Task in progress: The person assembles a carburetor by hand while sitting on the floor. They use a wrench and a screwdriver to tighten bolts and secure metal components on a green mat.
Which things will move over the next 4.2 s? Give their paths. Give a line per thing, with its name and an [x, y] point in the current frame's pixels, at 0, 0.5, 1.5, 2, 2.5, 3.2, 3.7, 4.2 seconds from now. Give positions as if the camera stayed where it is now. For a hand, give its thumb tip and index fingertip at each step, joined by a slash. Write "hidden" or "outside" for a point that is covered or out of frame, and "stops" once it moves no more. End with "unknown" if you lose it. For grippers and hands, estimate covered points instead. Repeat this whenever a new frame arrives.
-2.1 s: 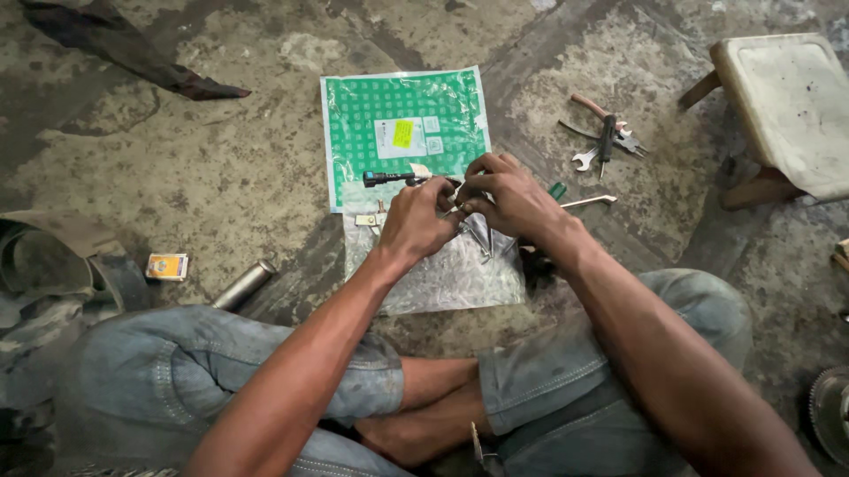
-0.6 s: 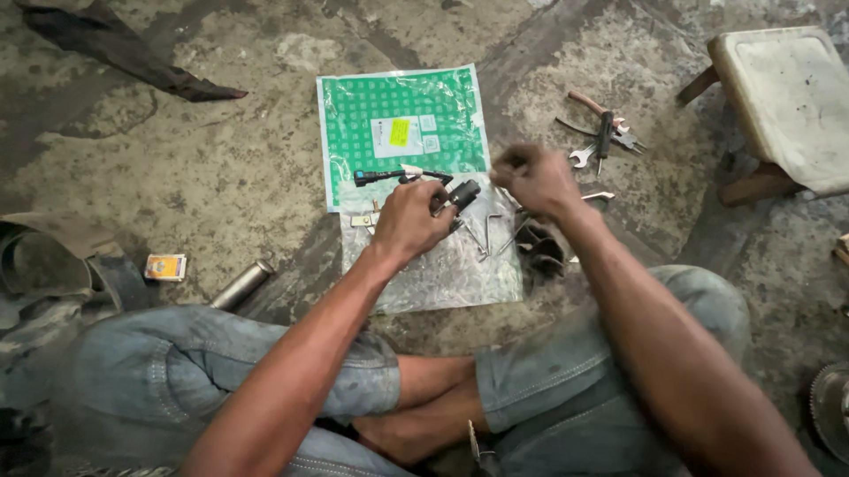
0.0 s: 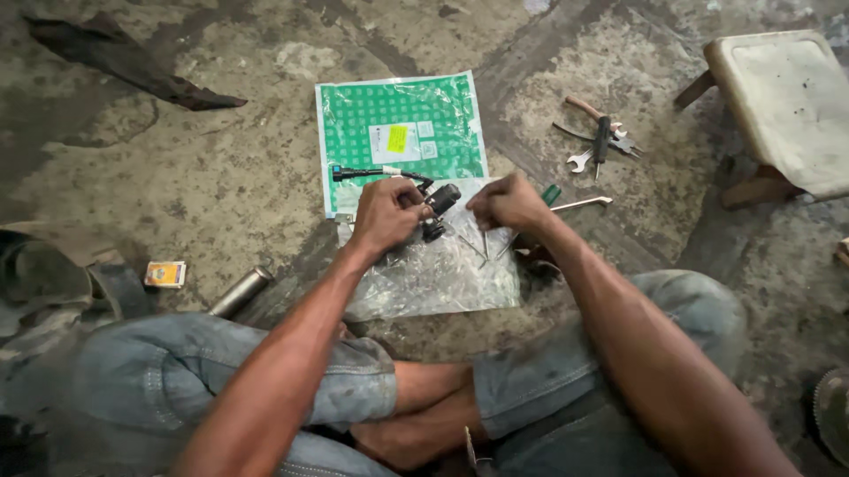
silver L-shaped hex key: [484, 240] [484, 240] [484, 240] [484, 240] [484, 240] [471, 212] [460, 188] [455, 191]
left hand: [428, 211]/[419, 206] [429, 211]/[420, 206] [429, 211]/[421, 205] [430, 213]/[422, 206] [430, 213]/[422, 206] [435, 214]/[432, 197] stops
right hand: [474, 203]/[470, 208] [452, 211]/[444, 183] [457, 213]/[453, 208] [458, 216]/[460, 212] [456, 214]/[451, 211] [483, 223]/[483, 208] [474, 167]/[471, 164] [474, 170]/[473, 175]

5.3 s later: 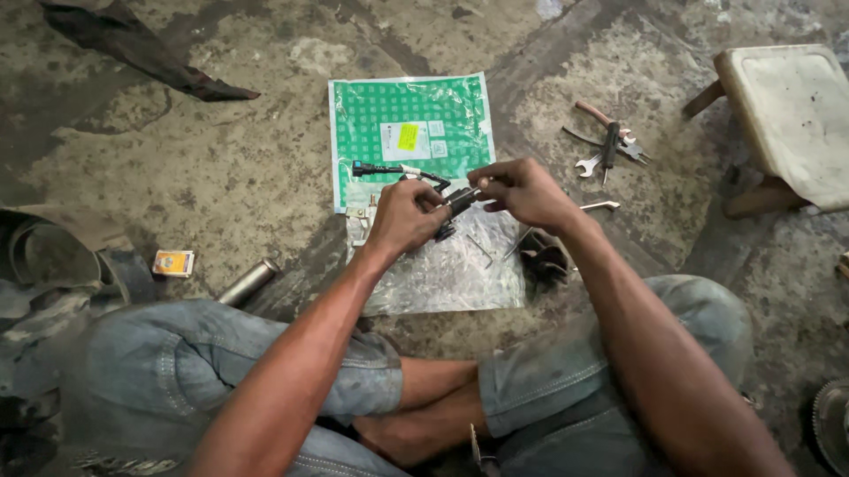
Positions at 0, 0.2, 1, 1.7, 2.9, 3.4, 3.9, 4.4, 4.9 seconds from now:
right hand: [479, 184]/[470, 178] [480, 171]/[481, 184] [488, 175]/[497, 195] [492, 163]/[493, 182] [489, 164]/[485, 178] [486, 169]/[492, 194] [494, 169]/[484, 178] [488, 172]/[487, 189] [500, 161]/[486, 173]

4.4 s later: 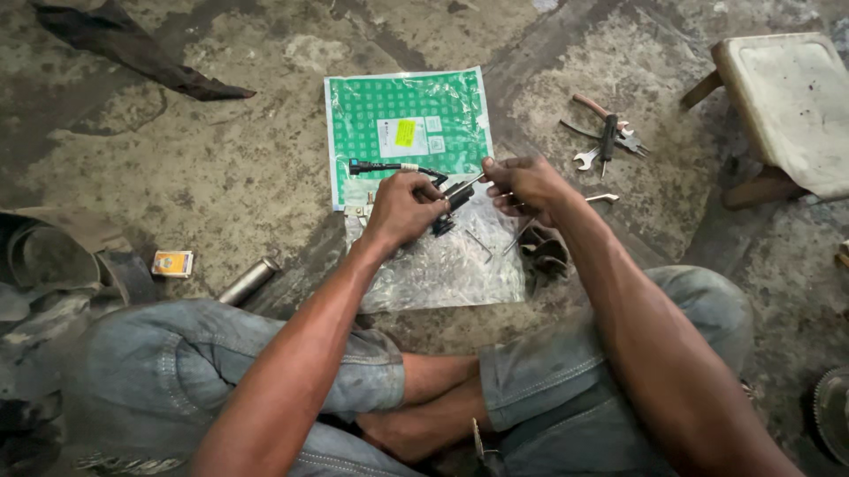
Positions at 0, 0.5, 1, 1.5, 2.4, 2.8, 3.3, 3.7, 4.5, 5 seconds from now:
silver L-shaped hex key: [472, 182] [472, 182] [476, 180] [472, 184] [477, 180] [474, 183] [472, 184] [491, 180] [476, 188] [475, 185]
left hand: [446, 205]/[439, 199] [446, 205]/[438, 199] [446, 205]/[439, 199] [447, 206]/[440, 200] [446, 207]/[439, 201] [448, 206]/[440, 202] [445, 204]/[436, 202] [449, 224]/[439, 188] stops
right hand: [487, 166]/[486, 183] [499, 155]/[485, 167] [493, 158]/[481, 175] [475, 165]/[489, 181] [483, 150]/[473, 173] [482, 154]/[483, 181] [480, 154]/[485, 192] [504, 148]/[499, 171] [488, 159]/[474, 171] [485, 156]/[476, 169]

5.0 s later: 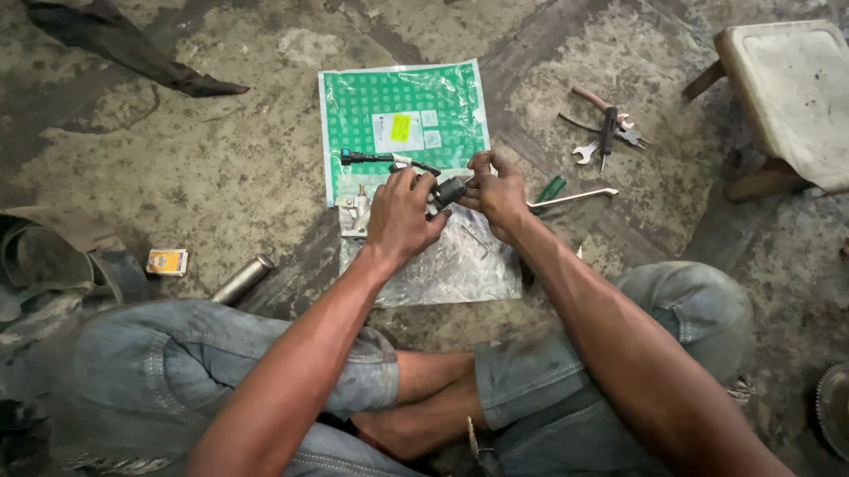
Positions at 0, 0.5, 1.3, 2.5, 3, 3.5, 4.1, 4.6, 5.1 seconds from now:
right hand: [480, 151]/[471, 164] [479, 155]/[472, 163] [469, 183]/[466, 161] [494, 162]/[481, 170] [486, 165]/[475, 174] [481, 163]/[492, 186] [494, 166]/[486, 155] [494, 167]/[483, 160] [485, 161]/[479, 167]

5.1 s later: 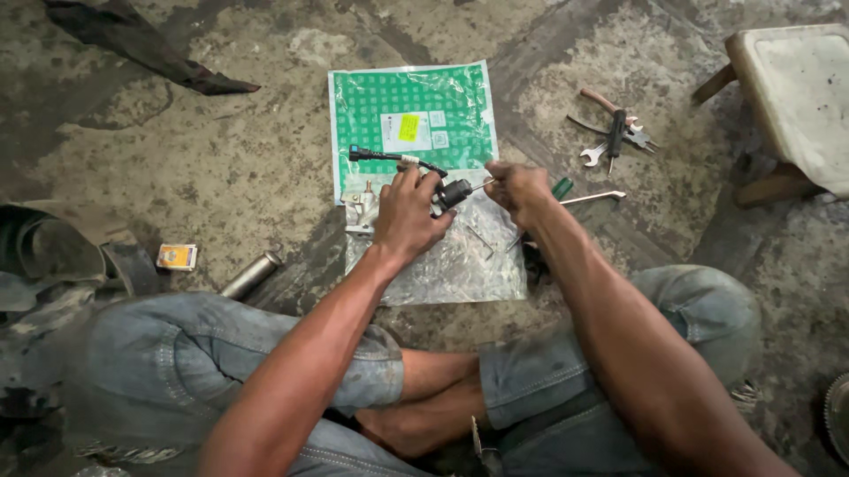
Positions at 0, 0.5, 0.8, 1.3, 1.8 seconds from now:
right hand: [491, 162]/[485, 168] [485, 168]/[499, 185] [486, 163]/[488, 187] [497, 156]/[484, 168] [488, 172]/[486, 183]

